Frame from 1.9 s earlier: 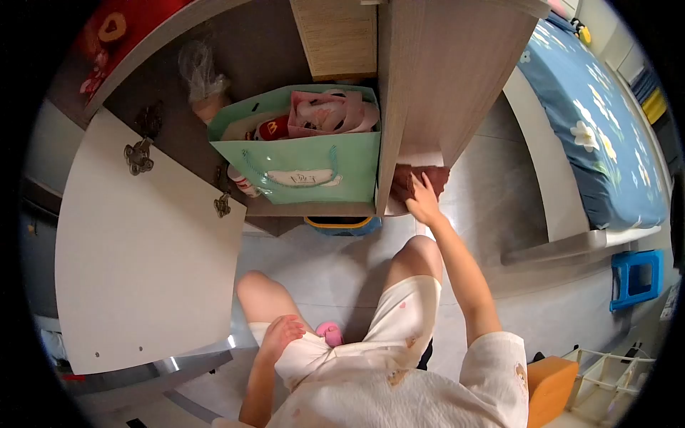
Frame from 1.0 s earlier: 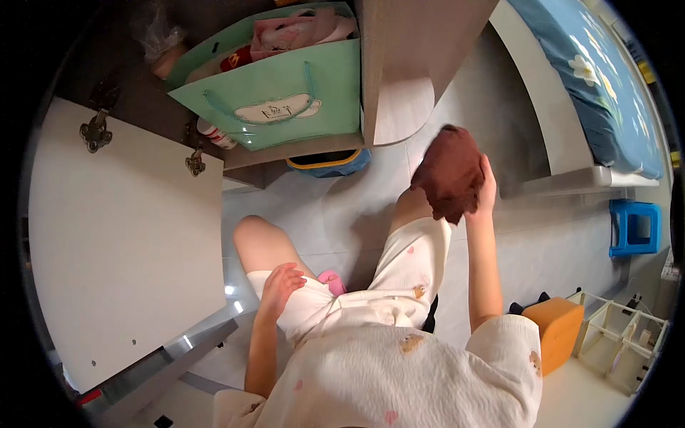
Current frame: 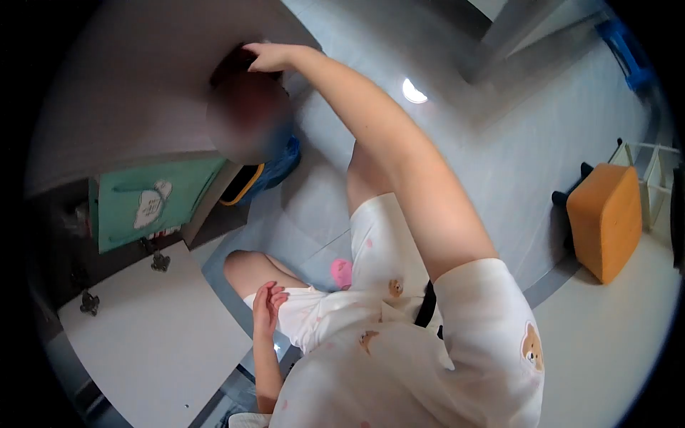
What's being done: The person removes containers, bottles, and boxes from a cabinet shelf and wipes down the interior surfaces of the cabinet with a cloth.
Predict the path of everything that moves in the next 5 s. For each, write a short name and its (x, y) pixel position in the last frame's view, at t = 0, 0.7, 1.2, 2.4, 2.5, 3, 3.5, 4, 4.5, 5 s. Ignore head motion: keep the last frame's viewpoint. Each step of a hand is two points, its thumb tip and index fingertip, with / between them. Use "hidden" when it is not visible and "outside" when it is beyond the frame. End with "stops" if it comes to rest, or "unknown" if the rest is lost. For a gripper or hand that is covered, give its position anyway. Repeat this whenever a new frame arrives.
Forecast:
yellow-rimmed trash bin with blue liner: (260, 174) (269, 167) (267, 166) (253, 190) stops
left hand: (263, 289)/(273, 283) (272, 192)/(267, 182) (275, 194)/(270, 179) (259, 209)/(257, 202) (261, 211)/(258, 203) (252, 249)/(248, 238) (267, 326)/(261, 298) (301, 338)/(301, 321) unknown
right hand: (244, 75)/(242, 49) (286, 69)/(275, 68) (311, 73)/(307, 71) (268, 84)/(268, 65) (268, 82)/(269, 65) (270, 75)/(268, 64) (406, 55)/(431, 87) (564, 395)/(555, 405) unknown

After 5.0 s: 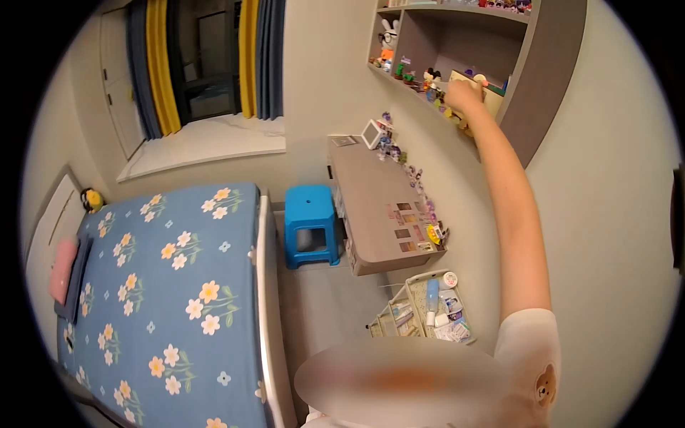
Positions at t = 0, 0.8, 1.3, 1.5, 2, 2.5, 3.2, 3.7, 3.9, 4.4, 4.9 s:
left hand: (290, 396)/(293, 398) outside outside outside outside outside outside outside outside outside outside
right hand: (451, 97)/(455, 96) outside outside outside outside outside outside outside stops

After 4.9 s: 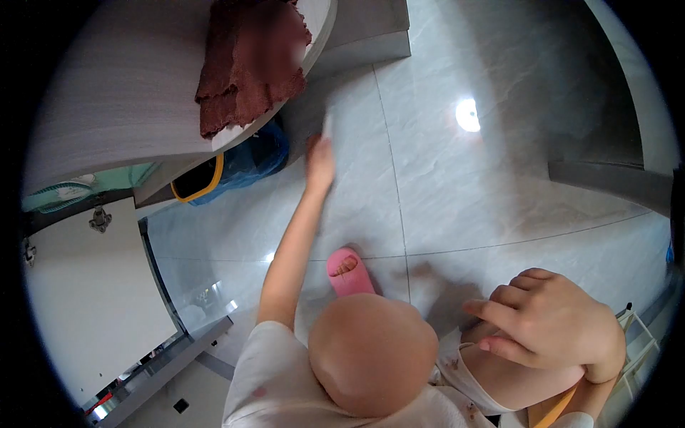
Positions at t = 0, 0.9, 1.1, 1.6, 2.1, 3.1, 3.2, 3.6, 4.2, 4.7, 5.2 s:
white paper tissue: (326, 126) (360, 138) (351, 145) (370, 188) (435, 221) (467, 230) (463, 232) (461, 234) (460, 213) (449, 210) (461, 214)
left hand: (328, 142)/(324, 136) (358, 135)/(356, 135) (350, 140)/(349, 140) (399, 175)/(381, 138) (455, 220)/(459, 182) (459, 222)/(458, 213) (456, 226)/(458, 217) (454, 224)/(455, 217) (450, 197)/(458, 183) (436, 188)/(462, 174) (462, 209)/(475, 191)
right hand: (493, 341)/(492, 313) (499, 330)/(493, 300) (499, 342)/(495, 314) (498, 313)/(500, 278) (479, 209)/(460, 191) (481, 214)/(470, 212) (480, 217)/(467, 212) (480, 214)/(466, 211) (483, 193)/(466, 189) (493, 189)/(479, 181) (486, 193)/(478, 190)

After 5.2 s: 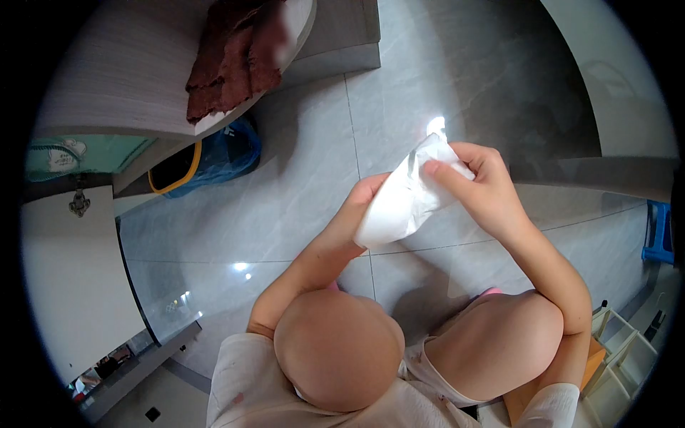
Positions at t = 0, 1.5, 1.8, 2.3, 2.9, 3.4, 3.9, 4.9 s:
brown cloth: (236, 59) (236, 59) (236, 59) (236, 59) (236, 59) (236, 59) (236, 59) (231, 46)
white paper tissue: (410, 193) (417, 209) (412, 213) (403, 196) (268, 198) (149, 194) hidden hidden
yellow-rimmed trash bin with blue liner: (204, 159) (204, 159) (204, 159) (204, 159) (204, 159) (204, 159) (206, 168) (197, 175)
left hand: (411, 189)/(424, 176) (409, 188)/(409, 182) (408, 187)/(409, 179) (393, 165)/(400, 156) (248, 214)/(274, 228) (155, 250)/(169, 235) (182, 194)/(173, 180) (187, 204)/(172, 178)
right hand: (428, 169)/(424, 170) (424, 180)/(425, 177) (421, 186)/(422, 183) (414, 188)/(405, 162) (278, 211)/(288, 200) (156, 208)/(149, 187) (192, 203)/(182, 187) (186, 56)/(189, 24)

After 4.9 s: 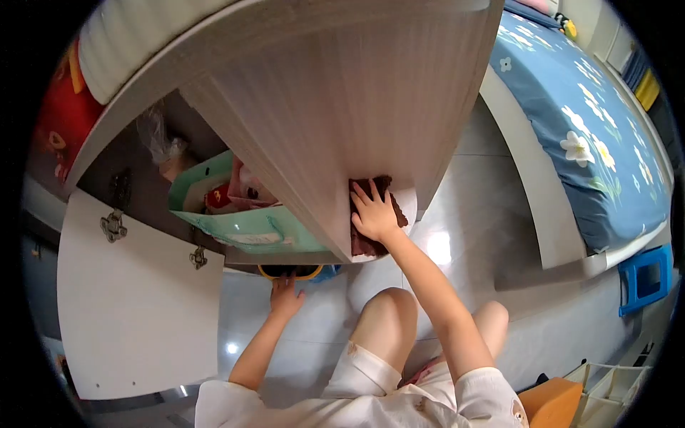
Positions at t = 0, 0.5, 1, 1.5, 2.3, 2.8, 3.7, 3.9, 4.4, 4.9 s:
brown cloth: (375, 216) (373, 216) (377, 216) (406, 223) (418, 320) (368, 345) (384, 365) (379, 374) (386, 362) (452, 335)
mint green gift bag: (241, 212) (241, 212) (241, 212) (241, 212) (241, 212) (241, 212) (263, 218) (264, 221) (244, 268) (335, 339)
left hand: (303, 292)/(293, 272) (300, 372)/(290, 364) (321, 390)/(315, 383) (317, 360)/(311, 349) (391, 297)/(387, 292) (300, 303)/(287, 274) (230, 245)/(228, 188) (228, 251)/(224, 196) (193, 349)/(171, 306) (324, 370)/(321, 355)
right hand: (354, 214)/(353, 191) (355, 217)/(355, 192) (363, 213)/(366, 188) (415, 205)/(417, 194) (456, 308)/(412, 296) (389, 362)/(360, 342) (392, 373)/(380, 360) (387, 380)/(375, 367) (401, 365)/(388, 356) (474, 342)/(458, 323)

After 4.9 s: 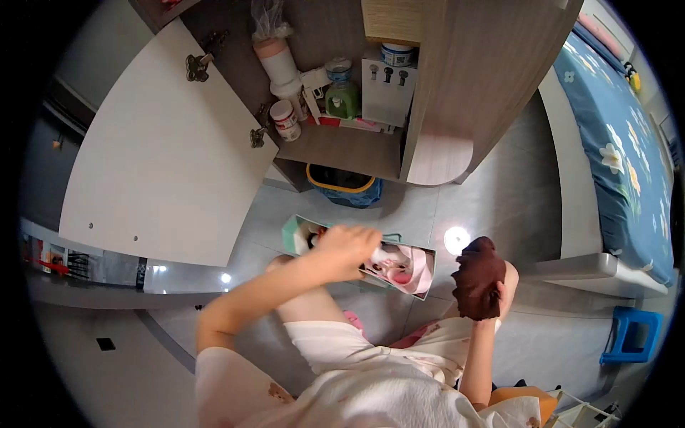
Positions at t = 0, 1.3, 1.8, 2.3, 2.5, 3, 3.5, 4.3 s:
brown cloth: (478, 278) (459, 285) (456, 286) (473, 291) (481, 301) (483, 297) (465, 291) (418, 198)
mint green gift bag: (364, 257) (411, 267) stops
white printed card: hidden (374, 154) (366, 164) (478, 173) (449, 161) (443, 157) stops
left hand: (363, 265)/(369, 243) (360, 162)/(360, 176) (343, 172)/(347, 170) (479, 199)/(495, 187) (461, 181)/(465, 168) (456, 180)/(440, 149) (347, 189)/(344, 170) (279, 95)/(258, 81)
right hand: (502, 283)/(490, 262) (481, 289)/(473, 270) (478, 289)/(469, 271) (493, 296)/(483, 274) (499, 306)/(493, 287) (505, 304)/(495, 281) (485, 306)/(471, 275) (442, 186)/(426, 171)

